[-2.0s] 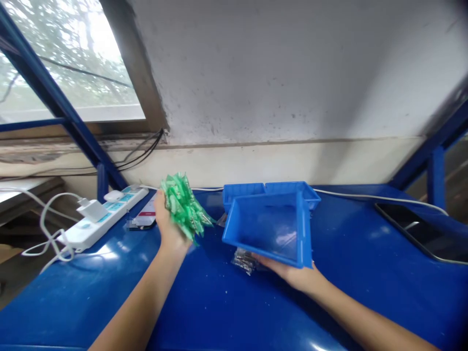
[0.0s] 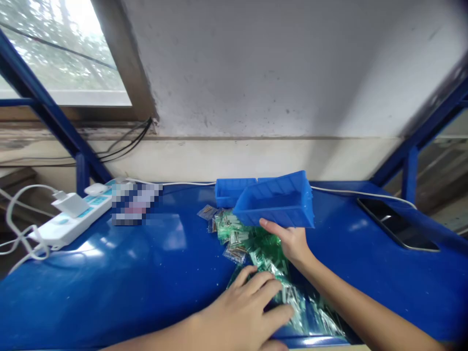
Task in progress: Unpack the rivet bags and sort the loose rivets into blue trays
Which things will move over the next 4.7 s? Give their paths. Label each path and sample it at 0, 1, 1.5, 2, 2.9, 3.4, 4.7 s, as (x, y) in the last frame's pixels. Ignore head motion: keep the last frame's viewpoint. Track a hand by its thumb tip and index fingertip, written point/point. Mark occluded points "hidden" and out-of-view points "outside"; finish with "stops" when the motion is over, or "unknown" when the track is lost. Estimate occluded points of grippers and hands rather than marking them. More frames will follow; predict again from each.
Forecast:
blue plastic tray: (275, 202) (277, 201) (186, 189) (196, 187) (188, 189) (188, 190) (185, 198)
left hand: outside/(289, 313) (266, 244)/(251, 185) (180, 207)/(178, 165) (185, 197)/(191, 173) (217, 202)/(216, 184) (218, 199)/(220, 187) (201, 213)/(209, 204)
right hand: (261, 219)/(265, 206) (267, 223)/(266, 206) (270, 211)/(267, 201) (276, 201)/(273, 201) (257, 199)/(261, 183) (258, 199)/(257, 186) (265, 200)/(262, 190)

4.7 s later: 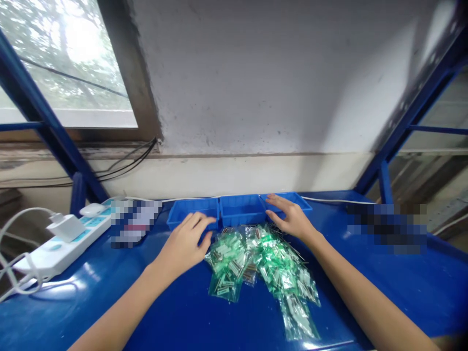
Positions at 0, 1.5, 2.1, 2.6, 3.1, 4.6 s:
small clear rivet bag: hidden (233, 240) (232, 237) (267, 191) (242, 211) (242, 211)
small green rivet bag: hidden hidden hidden (213, 252) (230, 241) (187, 215)
left hand: (211, 226)/(217, 217) (228, 252)/(233, 256) (223, 238)/(225, 240) (221, 259)/(219, 244) (220, 253)/(231, 256) (220, 248)/(216, 243)
right hand: (269, 211)/(264, 201) (238, 245)/(235, 250) (241, 250)/(237, 233) (269, 201)/(268, 197) (234, 242)/(242, 252) (226, 212)/(225, 213)

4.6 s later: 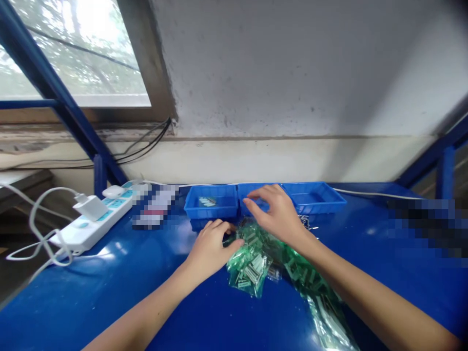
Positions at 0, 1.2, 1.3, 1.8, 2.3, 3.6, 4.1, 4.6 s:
small green rivet bag: (234, 238) (249, 222) (247, 227) (327, 136) (240, 227) (295, 169) (212, 201) (212, 201)
left hand: (240, 239)/(235, 233) (239, 238)/(248, 241) (242, 244)/(252, 246) (229, 246)/(220, 238) (227, 225)/(229, 228) (229, 241)/(221, 233) (229, 243)/(223, 234) (231, 214)/(236, 227)
right hand: (249, 201)/(247, 202) (261, 225)/(258, 234) (254, 228)/(259, 237) (314, 158)/(321, 157) (253, 213)/(251, 227) (297, 179)/(300, 181) (251, 236)/(243, 228) (253, 237)/(238, 232)

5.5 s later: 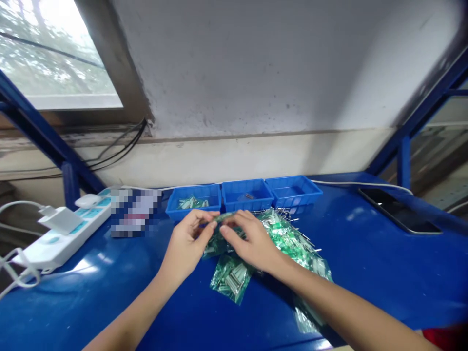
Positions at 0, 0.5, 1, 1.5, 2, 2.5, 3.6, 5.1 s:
small green rivet bag: (222, 220) (234, 199) (241, 194) (224, 209) (220, 217) (220, 210) (195, 201) (195, 201)
left hand: (216, 223)/(213, 222) (259, 273)/(262, 268) (284, 317)/(279, 289) (211, 214)/(230, 224) (219, 220)/(218, 217) (210, 210)/(224, 220) (295, 306)/(289, 264) (220, 208)/(223, 210)
right hand: (225, 227)/(226, 231) (240, 207)/(245, 222) (247, 200)/(251, 215) (242, 216)/(228, 207) (238, 224)/(224, 221) (238, 220)/(228, 218) (271, 195)/(259, 191) (244, 222)/(233, 224)

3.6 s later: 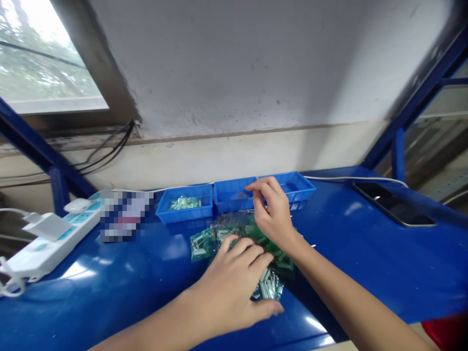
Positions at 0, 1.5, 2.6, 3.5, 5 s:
small green rivet bag: hidden (218, 217) (168, 190) (182, 202) (182, 202)
small green rivet bag: hidden hidden hidden (220, 249) (212, 204)
left hand: (283, 308)/(278, 265) (207, 209)/(211, 211) (160, 199)/(161, 195) (224, 235)/(225, 222) (209, 218)/(203, 196)
right hand: (258, 194)/(245, 190) (231, 223)/(219, 226) (239, 216)/(222, 215) (249, 205)/(238, 202) (228, 213)/(227, 216)

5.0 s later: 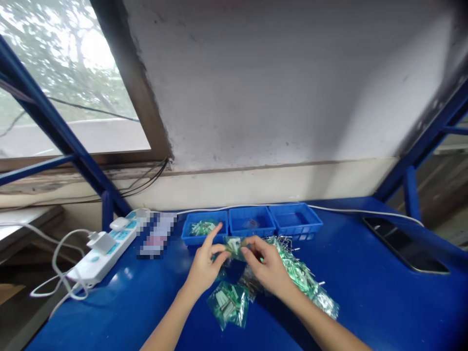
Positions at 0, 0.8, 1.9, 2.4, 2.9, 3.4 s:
small green rivet bag: (235, 249) (218, 200) (202, 216) (200, 223) (200, 223) hidden
small clear rivet bag: hidden hidden hidden hidden (258, 247) (232, 202)
left hand: (228, 250)/(223, 229) (217, 202)/(220, 203) (216, 224)/(213, 214) (272, 257)/(267, 242) (258, 245)/(260, 247) (224, 209)/(227, 207)
right hand: (244, 249)/(243, 250) (240, 188)/(232, 192) (250, 185)/(242, 182) (277, 180)/(268, 177) (282, 180)/(274, 179) (238, 198)/(237, 189)

